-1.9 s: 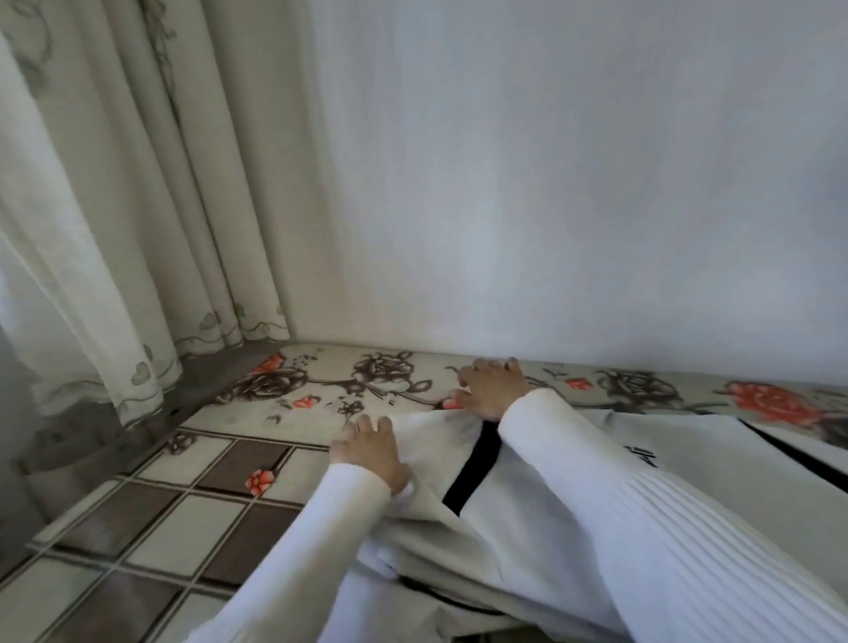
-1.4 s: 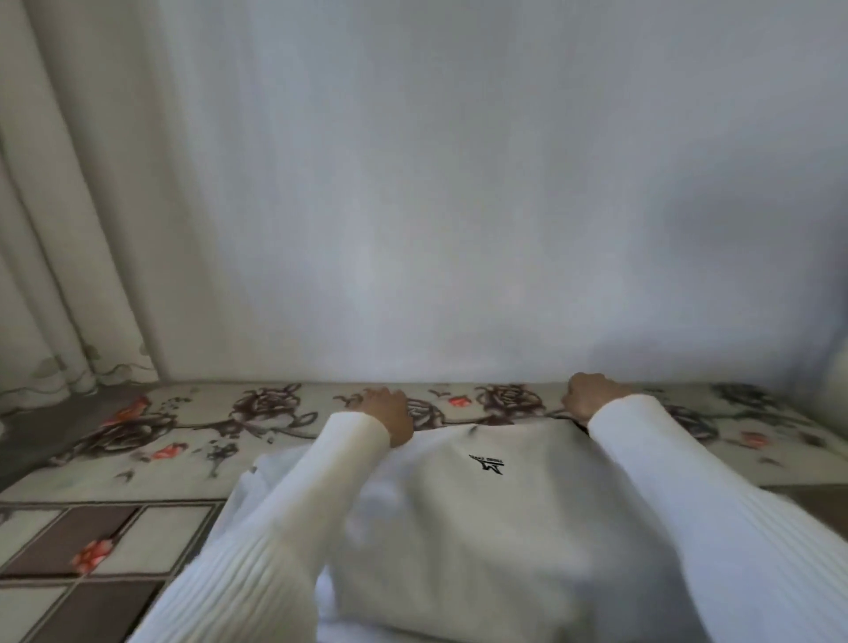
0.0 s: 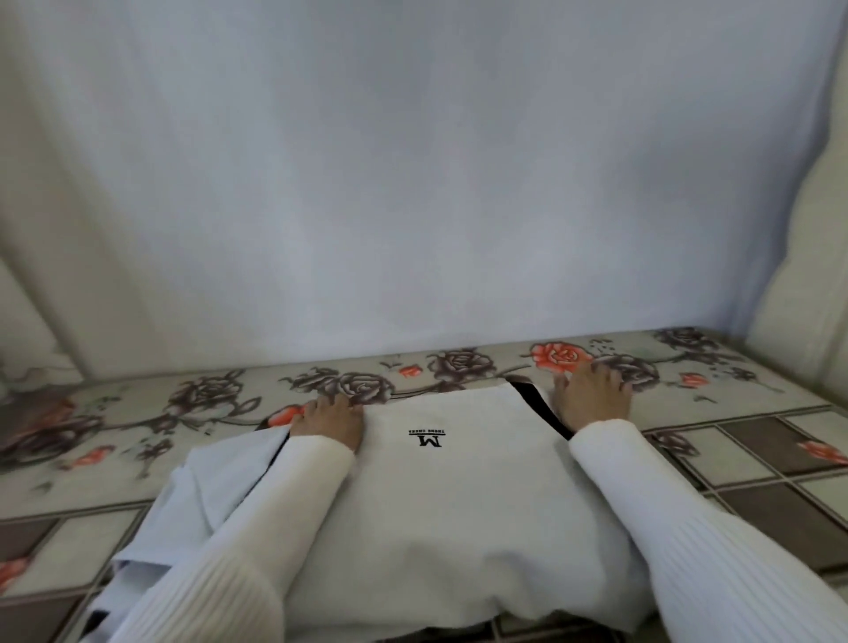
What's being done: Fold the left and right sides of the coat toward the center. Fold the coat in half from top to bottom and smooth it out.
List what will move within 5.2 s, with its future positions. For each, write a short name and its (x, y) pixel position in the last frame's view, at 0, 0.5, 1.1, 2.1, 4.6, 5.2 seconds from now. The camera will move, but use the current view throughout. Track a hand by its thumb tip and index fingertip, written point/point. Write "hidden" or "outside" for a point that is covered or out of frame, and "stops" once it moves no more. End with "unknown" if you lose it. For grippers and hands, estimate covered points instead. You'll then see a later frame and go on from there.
white coat with black stripes: (444, 504) (403, 514) (398, 523) (435, 506) (550, 480) (538, 474)
left hand: (351, 402)/(338, 397) (352, 424)/(344, 402) (353, 445)/(325, 418) (202, 500)/(141, 507) (571, 384)/(557, 383) (533, 431)/(518, 374)
right hand: (564, 372)/(587, 366) (393, 417)/(405, 411) (395, 437)/(407, 403) (289, 472)/(308, 429) unknown

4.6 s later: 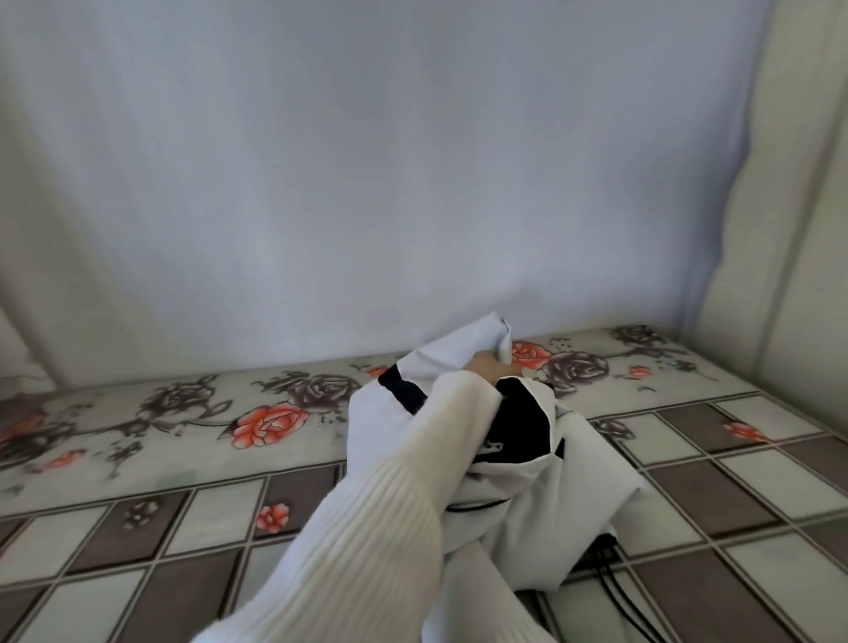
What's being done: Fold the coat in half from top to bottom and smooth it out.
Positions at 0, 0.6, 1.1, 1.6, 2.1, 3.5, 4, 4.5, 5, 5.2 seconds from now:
white coat with black stripes: (497, 464) (483, 457) (483, 457) (490, 461) (485, 471) (478, 476) (490, 477) (497, 469) (490, 475) (486, 471)
left hand: (515, 375)/(505, 376) (477, 418)/(468, 367) (492, 408)/(466, 366) (506, 418)/(475, 371) (524, 428)/(482, 373) (542, 503)/(535, 430) (540, 512)/(543, 472) (432, 410)/(428, 385) (416, 414)/(369, 425) (413, 408)/(368, 424)

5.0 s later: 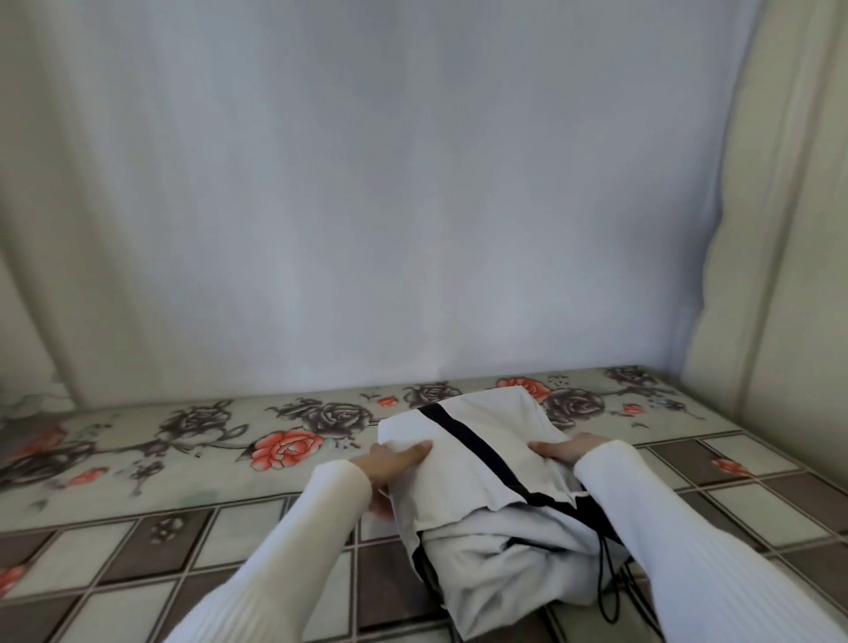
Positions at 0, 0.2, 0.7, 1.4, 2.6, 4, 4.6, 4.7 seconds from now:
white coat with black stripes: (497, 501) (493, 498) (491, 487) (443, 417) (436, 462) (441, 464) (432, 486) (431, 487)
left hand: (432, 440)/(384, 451) (428, 435)/(382, 450) (415, 443)/(404, 480) (384, 376)/(383, 405) (358, 454)/(344, 435) (384, 373)/(359, 387) (353, 389)/(348, 398) (355, 391)/(350, 402)
right hand: (528, 440)/(564, 448) (524, 446)/(557, 455) (532, 422)/(532, 443) (481, 395)/(481, 412) (379, 496)/(381, 565) (506, 376)/(496, 393) (492, 384)/(499, 385) (491, 385)/(499, 391)

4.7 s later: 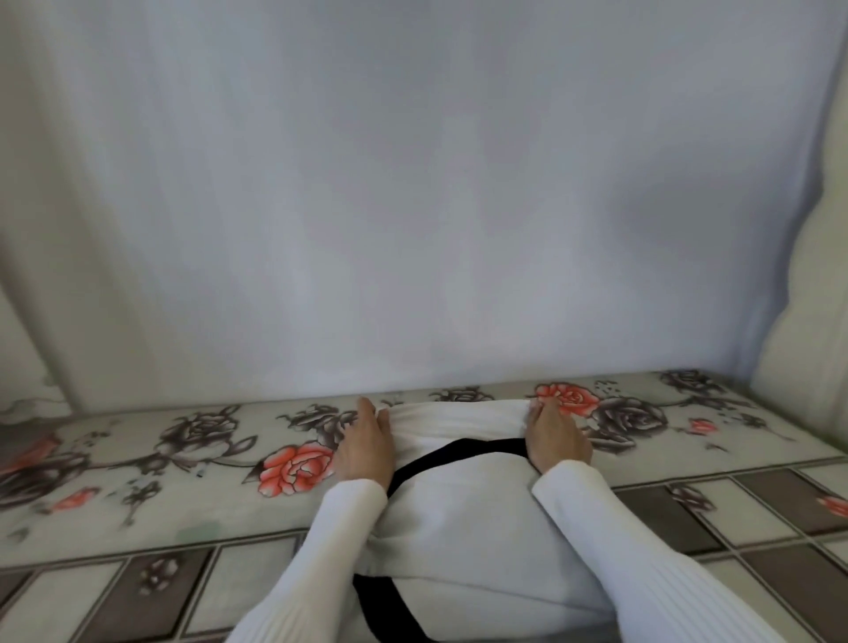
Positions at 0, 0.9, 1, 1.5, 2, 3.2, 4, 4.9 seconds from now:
white coat with black stripes: (470, 524) (477, 529) (478, 530) (472, 536) (475, 537) (474, 529) (479, 514) (651, 401)
left hand: (379, 407)/(373, 420) (378, 461)/(352, 442) (374, 466)/(341, 467) (376, 493)/(342, 506) (434, 486)/(412, 435) (412, 500)/(371, 489) (408, 479)/(372, 457) (604, 380)/(549, 375)
right hand: (539, 399)/(547, 405) (549, 449)/(579, 463) (550, 452)/(576, 470) (578, 467)/(590, 487) (515, 475)/(523, 430) (536, 491)/(551, 487) (571, 490)/(573, 485) (764, 386)/(740, 371)

